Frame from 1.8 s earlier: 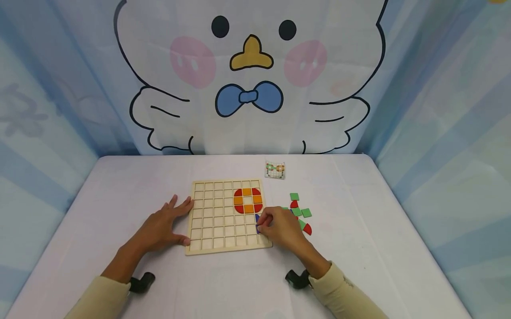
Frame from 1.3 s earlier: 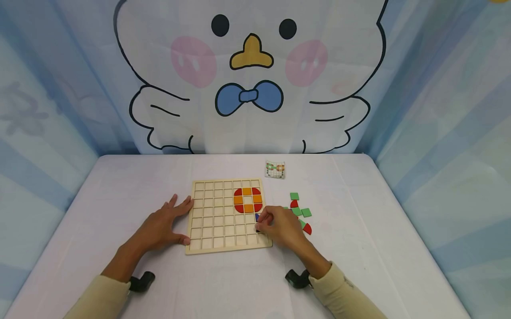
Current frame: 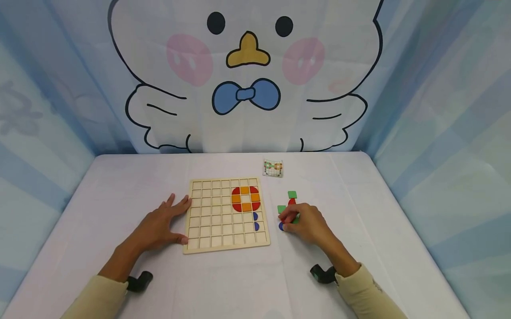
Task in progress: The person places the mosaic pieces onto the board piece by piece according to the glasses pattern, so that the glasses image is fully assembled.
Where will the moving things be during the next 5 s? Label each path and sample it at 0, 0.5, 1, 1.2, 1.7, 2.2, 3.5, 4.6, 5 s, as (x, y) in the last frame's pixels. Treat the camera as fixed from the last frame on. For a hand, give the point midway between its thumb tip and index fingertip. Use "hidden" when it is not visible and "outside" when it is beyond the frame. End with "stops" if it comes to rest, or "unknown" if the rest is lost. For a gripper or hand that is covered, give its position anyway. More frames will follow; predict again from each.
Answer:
blue semicircle tile: (282, 226) (282, 225) (281, 227) (278, 225) (269, 223) (256, 233) (251, 239) stops
right hand: (282, 222) (283, 226) (282, 229) (279, 228) (270, 225) (256, 232) (252, 238) (281, 210) (283, 208)

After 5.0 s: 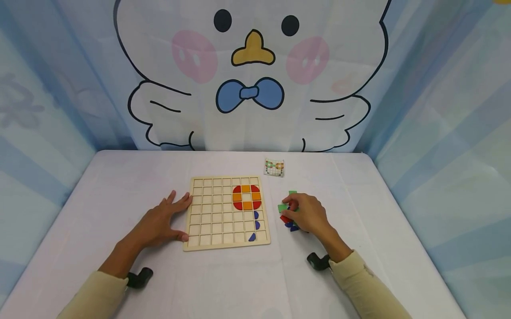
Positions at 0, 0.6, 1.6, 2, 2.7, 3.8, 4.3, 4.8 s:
green square tile: (283, 208) (275, 210) (234, 200) (227, 198) stops
right hand: (283, 208) (277, 208) (238, 197) (231, 196) (235, 198) (281, 194) (292, 195) (294, 194)

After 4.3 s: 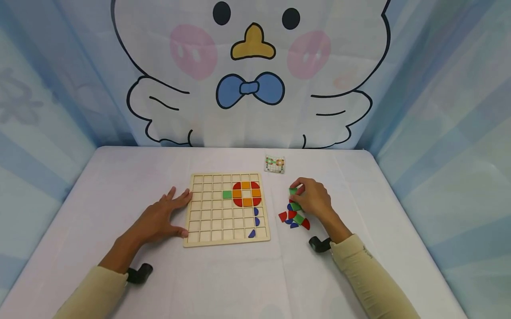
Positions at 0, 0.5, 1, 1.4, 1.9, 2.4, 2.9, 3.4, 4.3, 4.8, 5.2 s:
green square tile: (293, 191) (293, 190) (292, 192) (288, 193) (281, 196) (272, 199) (252, 196) (225, 193) (217, 195) stops
right hand: (292, 192) (294, 191) (294, 190) (290, 191) (283, 194) (276, 196) (256, 194) (229, 191) (223, 193) (250, 193) (274, 198)

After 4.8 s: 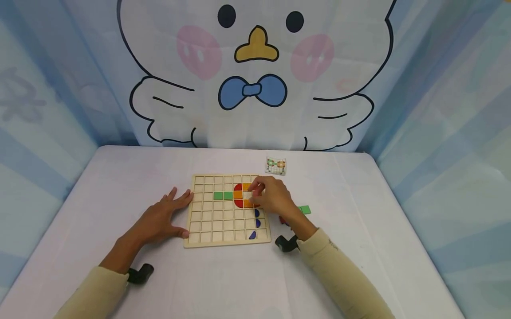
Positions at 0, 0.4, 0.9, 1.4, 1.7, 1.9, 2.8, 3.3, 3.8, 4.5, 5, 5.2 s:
red quarter-circle tile: (286, 206) (284, 207) (283, 208) (270, 203) (257, 200) (248, 196) (222, 189) (219, 187) stops
right hand: (251, 194) (275, 200) (282, 207) (271, 203) (258, 197) (250, 195) (226, 188) (221, 186) (224, 187) (251, 195) (277, 201) (285, 204)

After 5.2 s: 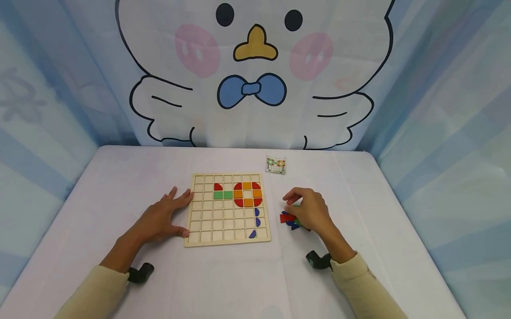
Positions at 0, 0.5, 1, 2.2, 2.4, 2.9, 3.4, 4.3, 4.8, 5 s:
green square tile: (297, 209) (297, 209) (298, 208) (247, 197) (239, 197) (228, 194) (210, 190) (208, 188) stops
right hand: (285, 203) (295, 208) (297, 208) (249, 196) (241, 195) (225, 192) (213, 188) (212, 185) (219, 188) (226, 190)

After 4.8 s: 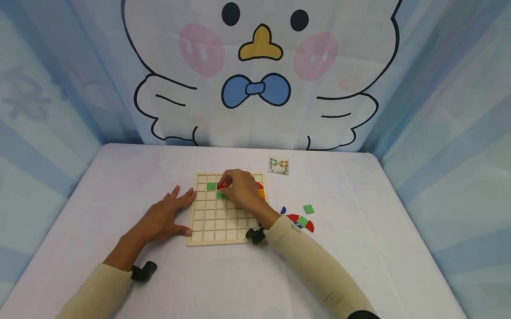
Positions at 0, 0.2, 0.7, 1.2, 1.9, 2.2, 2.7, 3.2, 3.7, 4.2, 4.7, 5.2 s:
red quarter-circle tile: (294, 217) (294, 217) hidden hidden (295, 215) (295, 215) (291, 213) (280, 207) (257, 207) (235, 201) (214, 191) (202, 186)
right hand: (222, 188) (229, 190) (252, 193) (278, 197) (293, 216) (294, 217) (289, 211) (277, 205) (257, 204) (237, 198) (216, 189) (207, 184)

